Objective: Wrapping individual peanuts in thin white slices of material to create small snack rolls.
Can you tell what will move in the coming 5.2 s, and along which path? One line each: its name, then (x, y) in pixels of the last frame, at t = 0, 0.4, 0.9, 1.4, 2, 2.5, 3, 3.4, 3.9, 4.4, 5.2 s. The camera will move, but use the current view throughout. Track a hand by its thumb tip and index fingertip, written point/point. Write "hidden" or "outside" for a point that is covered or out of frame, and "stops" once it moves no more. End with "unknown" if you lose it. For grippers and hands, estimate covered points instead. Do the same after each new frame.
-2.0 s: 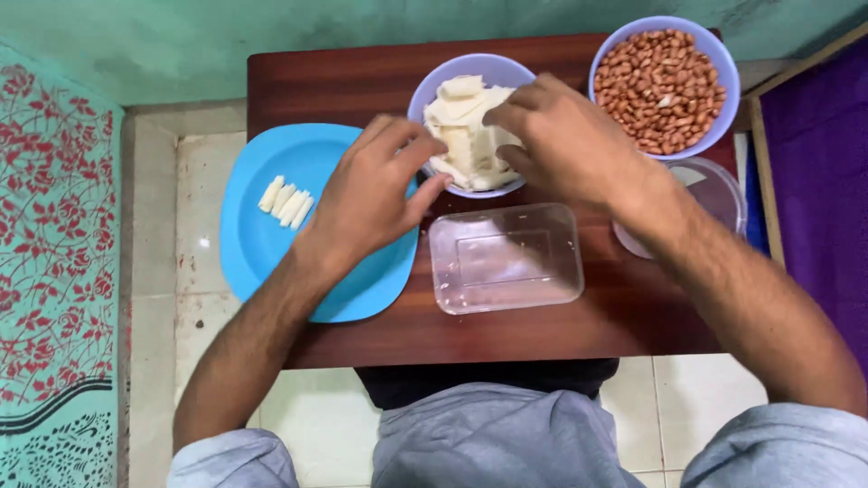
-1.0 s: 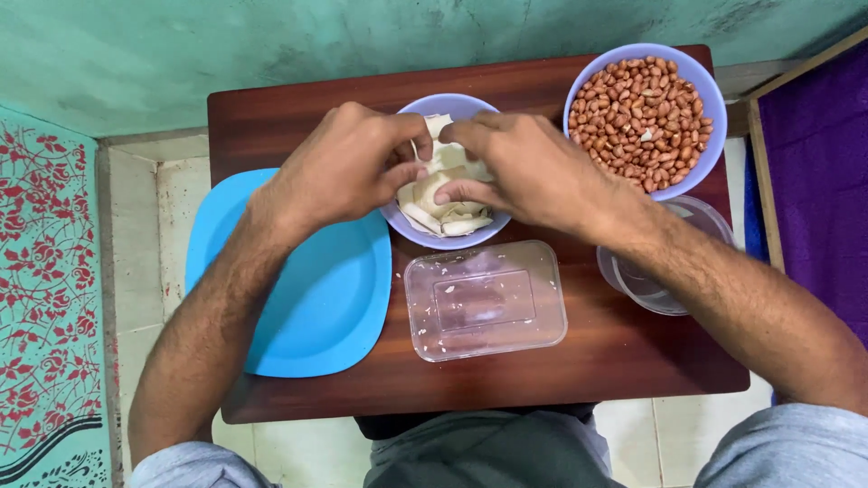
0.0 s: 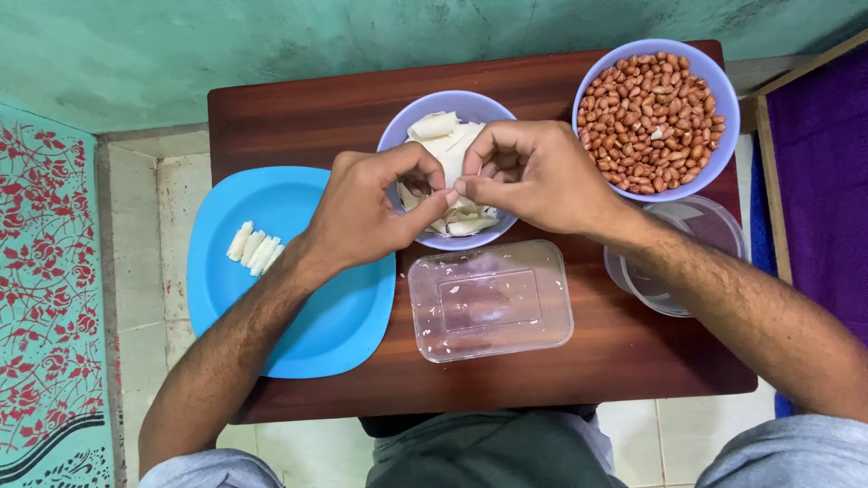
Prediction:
ragged thin white slice: (452, 168) (474, 201) (494, 265) (490, 270) (491, 265) (494, 287) (501, 286) (497, 286) (485, 289) (472, 212) hidden
left hand: (443, 198)/(438, 194) (450, 218)/(449, 169) (477, 275)/(477, 262) (483, 273)/(484, 261) (475, 284)/(473, 277) (476, 298)/(471, 303) (473, 297)/(462, 301) (486, 293)/(478, 289) (472, 286)/(474, 285) (420, 251)/(398, 221) (379, 211)/(400, 214)
right hand: (473, 190)/(471, 180) (502, 195)/(490, 158) (511, 273)/(498, 251) (505, 264)/(499, 256) (512, 280)/(507, 276) (504, 295)/(505, 295) (506, 300)/(510, 272) (501, 292)/(505, 287) (499, 290)/(495, 278) (495, 206)/(489, 191) (419, 180)/(411, 166)

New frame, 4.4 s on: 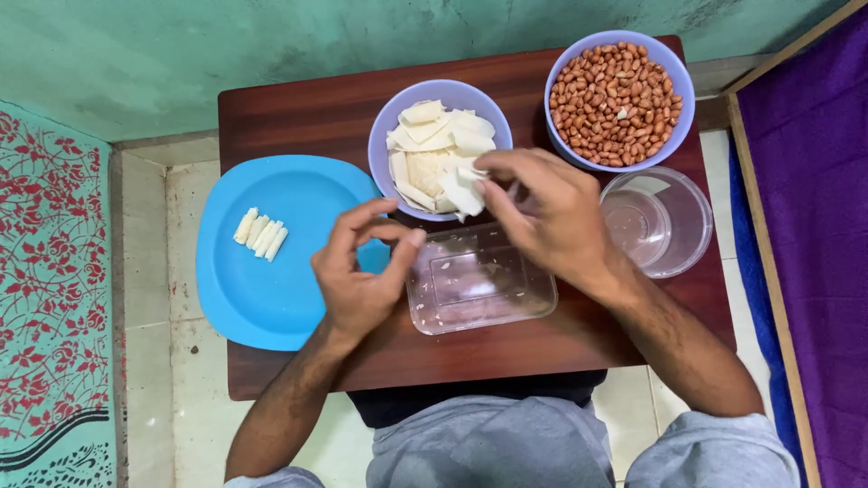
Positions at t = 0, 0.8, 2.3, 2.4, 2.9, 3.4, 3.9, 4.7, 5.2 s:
square thin white slice: hidden hidden (489, 243) (492, 245) (489, 244) (492, 251) (486, 242) (486, 252) (491, 271)
left hand: (416, 229)/(394, 201) (375, 195)/(395, 197) (474, 243)/(465, 204) (474, 243)/(465, 211) (470, 259)/(478, 249) (474, 258)/(474, 247) (469, 249)/(471, 236) (477, 256)/(478, 249) (481, 272)/(481, 256)
right hand: (485, 183)/(479, 168) (412, 166)/(404, 153) (518, 259)/(493, 222) (518, 264)/(495, 232) (510, 253)/(509, 226) (513, 245)/(503, 249) (500, 249)/(497, 232) (500, 249)/(494, 243) (496, 252)/(499, 250)

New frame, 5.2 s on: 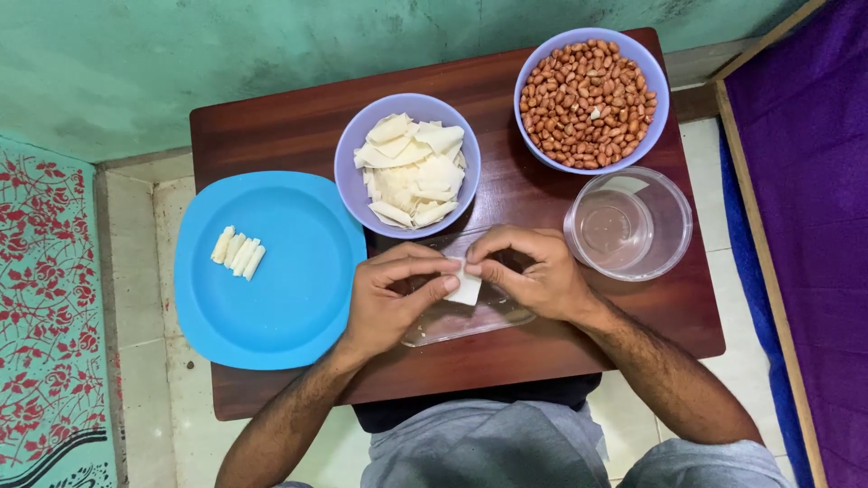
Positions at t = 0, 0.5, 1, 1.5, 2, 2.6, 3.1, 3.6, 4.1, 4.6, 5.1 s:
square thin white slice: (464, 285) (455, 268) (448, 263) (454, 270) (445, 258) (463, 266) (455, 268) (458, 273) (477, 280) (457, 256) (462, 261)
left hand: (455, 286)/(453, 270) (452, 277)/(441, 250) (431, 270)/(425, 264) (444, 270)/(449, 264) (446, 269)/(438, 253) (449, 278)/(449, 273) (457, 280)/(452, 258) (448, 271)/(444, 264) (460, 282)/(457, 274) (429, 264)/(429, 251) (444, 281)/(437, 255)
right hand: (468, 266)/(471, 263) (467, 270)/(460, 258) (461, 274)/(461, 245) (472, 266)/(463, 263) (466, 259)/(460, 249) (472, 248)/(479, 235) (465, 267)/(459, 252) (465, 269)/(457, 264) (474, 251)/(473, 228) (479, 253)/(471, 224) (486, 246)/(478, 223)

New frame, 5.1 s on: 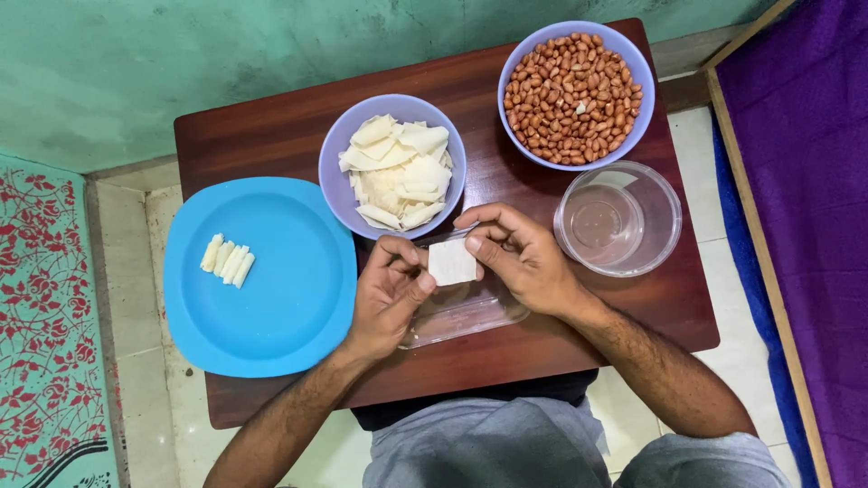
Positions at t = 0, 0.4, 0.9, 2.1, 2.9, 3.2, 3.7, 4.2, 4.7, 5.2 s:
square thin white slice: (452, 262) (457, 265) (455, 272) (433, 264) (442, 263) (444, 272) (454, 283) (469, 273) (488, 268) (488, 268)
left hand: (434, 283)/(426, 256) (433, 293)/(424, 251) (433, 278)/(428, 255) (435, 278)/(430, 251) (429, 275)/(422, 269) (434, 276)/(431, 274) (454, 275)/(444, 283) (471, 239)/(463, 238) (539, 145)/(541, 118) (557, 141)/(555, 73)
right hand: (475, 246)/(467, 223) (475, 245)/(466, 233) (471, 251)/(459, 218) (454, 299)/(441, 231) (455, 265)/(440, 239) (459, 263)/(454, 255) (462, 287)/(463, 269) (532, 204)/(528, 185) (608, 111)/(598, 73) (589, 145)/(574, 85)

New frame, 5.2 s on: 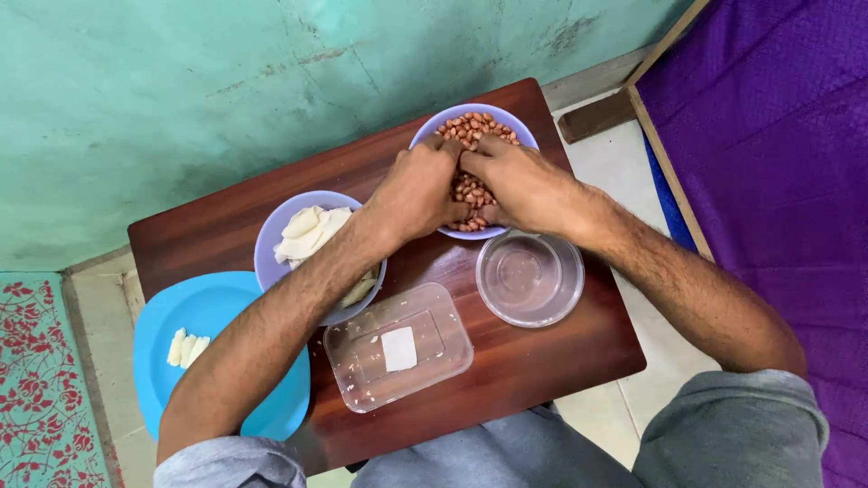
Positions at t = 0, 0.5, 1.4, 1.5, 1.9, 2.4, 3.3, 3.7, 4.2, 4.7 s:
left hand: (464, 212)/(454, 151) (456, 183)/(463, 152) (433, 211)/(454, 186) (430, 211)/(453, 185) (428, 206)/(443, 189) (455, 221)/(454, 217) (454, 209)/(455, 204) (442, 207)/(442, 191) (445, 213)/(445, 190) (442, 243)/(448, 209)
right hand: (488, 216)/(466, 165) (489, 181)/(480, 167) (493, 169)/(471, 167) (493, 168)/(469, 164) (489, 173)/(469, 167) (483, 160)/(472, 167) (488, 179)/(473, 174) (483, 219)/(482, 211) (478, 218)/(484, 214) (482, 207)/(478, 200)

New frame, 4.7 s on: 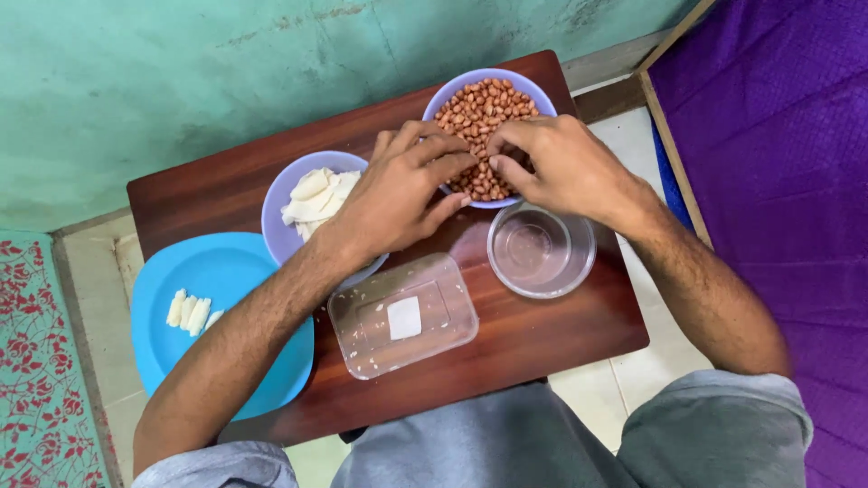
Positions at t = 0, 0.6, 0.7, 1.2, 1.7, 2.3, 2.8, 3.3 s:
small white snack roll: (213, 323) (199, 335) stops
left hand: (460, 199)/(468, 165) (390, 348)/(383, 348) (387, 347)/(385, 347) (386, 344)/(385, 340) (388, 347)/(385, 346) (385, 342)/(383, 343) stops
right hand: (503, 163)/(499, 156) (407, 329)/(399, 326) (403, 333)/(394, 330) stops

